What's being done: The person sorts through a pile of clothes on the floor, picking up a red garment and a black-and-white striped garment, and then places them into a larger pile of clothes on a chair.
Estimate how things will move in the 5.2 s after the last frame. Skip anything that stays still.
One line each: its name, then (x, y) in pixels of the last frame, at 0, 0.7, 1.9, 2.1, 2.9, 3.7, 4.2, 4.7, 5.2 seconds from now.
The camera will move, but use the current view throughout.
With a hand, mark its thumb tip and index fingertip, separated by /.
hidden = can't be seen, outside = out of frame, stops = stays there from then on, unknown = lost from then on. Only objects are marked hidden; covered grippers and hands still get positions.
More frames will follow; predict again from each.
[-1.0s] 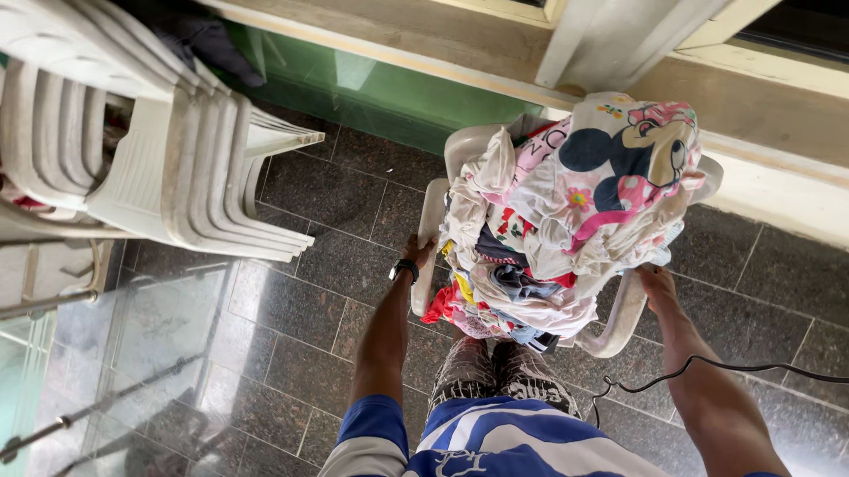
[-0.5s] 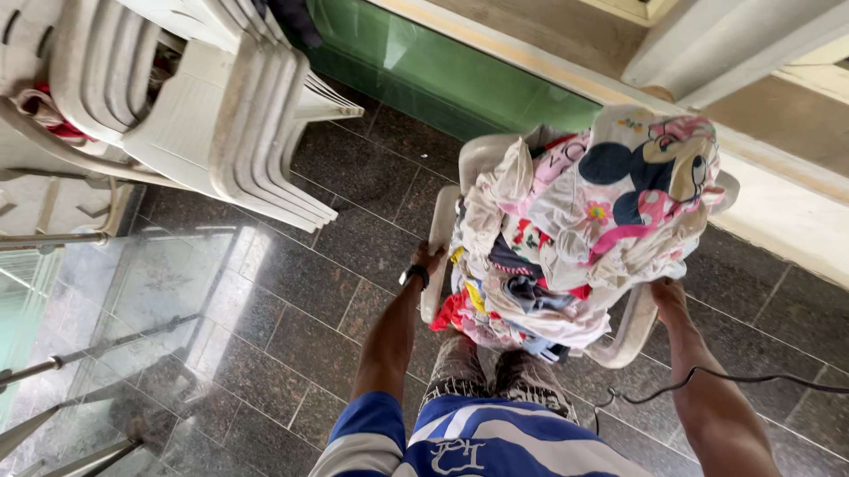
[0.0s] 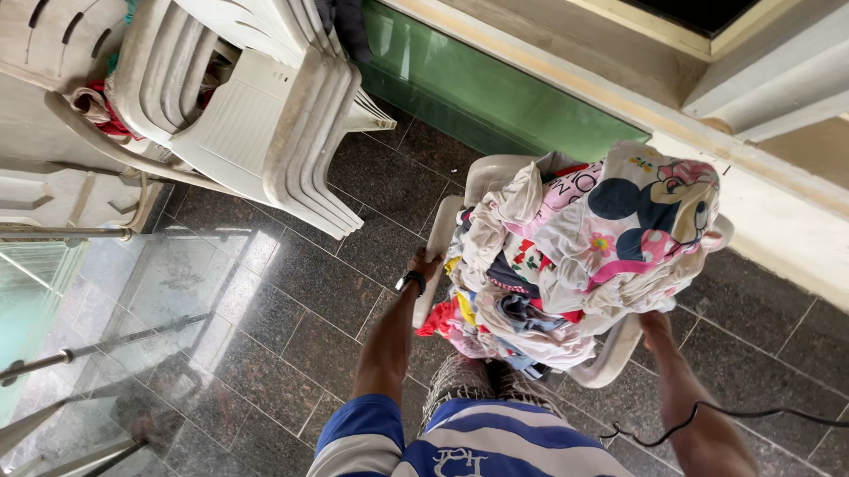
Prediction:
white plastic chair piled with clothes: (564, 262) (558, 247) (486, 217) (475, 204) (491, 180) (459, 163) (467, 153) (459, 146) (448, 144)
left hand: (447, 249)/(427, 241) (445, 243)/(425, 237) (383, 212)/(368, 205) (372, 203)/(357, 197) (386, 171)/(368, 166) (364, 150)/(355, 149) (373, 142)/(363, 142) (369, 145)/(361, 138) (387, 197)/(382, 183)
right hand: (634, 288)/(643, 284) (627, 279)/(639, 278) (556, 246)/(570, 245) (551, 236)/(558, 246) (558, 210)/(567, 219) (520, 203)/(528, 218) (518, 190)/(535, 197) (512, 193)/(538, 193) (478, 247)/(481, 250)

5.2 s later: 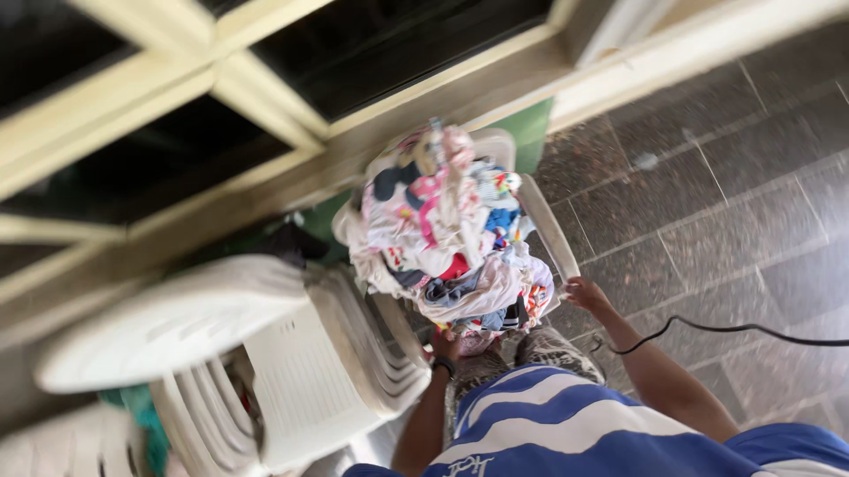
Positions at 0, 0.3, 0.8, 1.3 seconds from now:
left hand: (460, 321)/(442, 316) (468, 325)/(458, 328) (503, 342)/(497, 352) (581, 351)/(574, 353)
right hand: (557, 279)/(558, 278) (593, 347)/(592, 345) (636, 380)/(632, 378) (720, 472)/(711, 468)

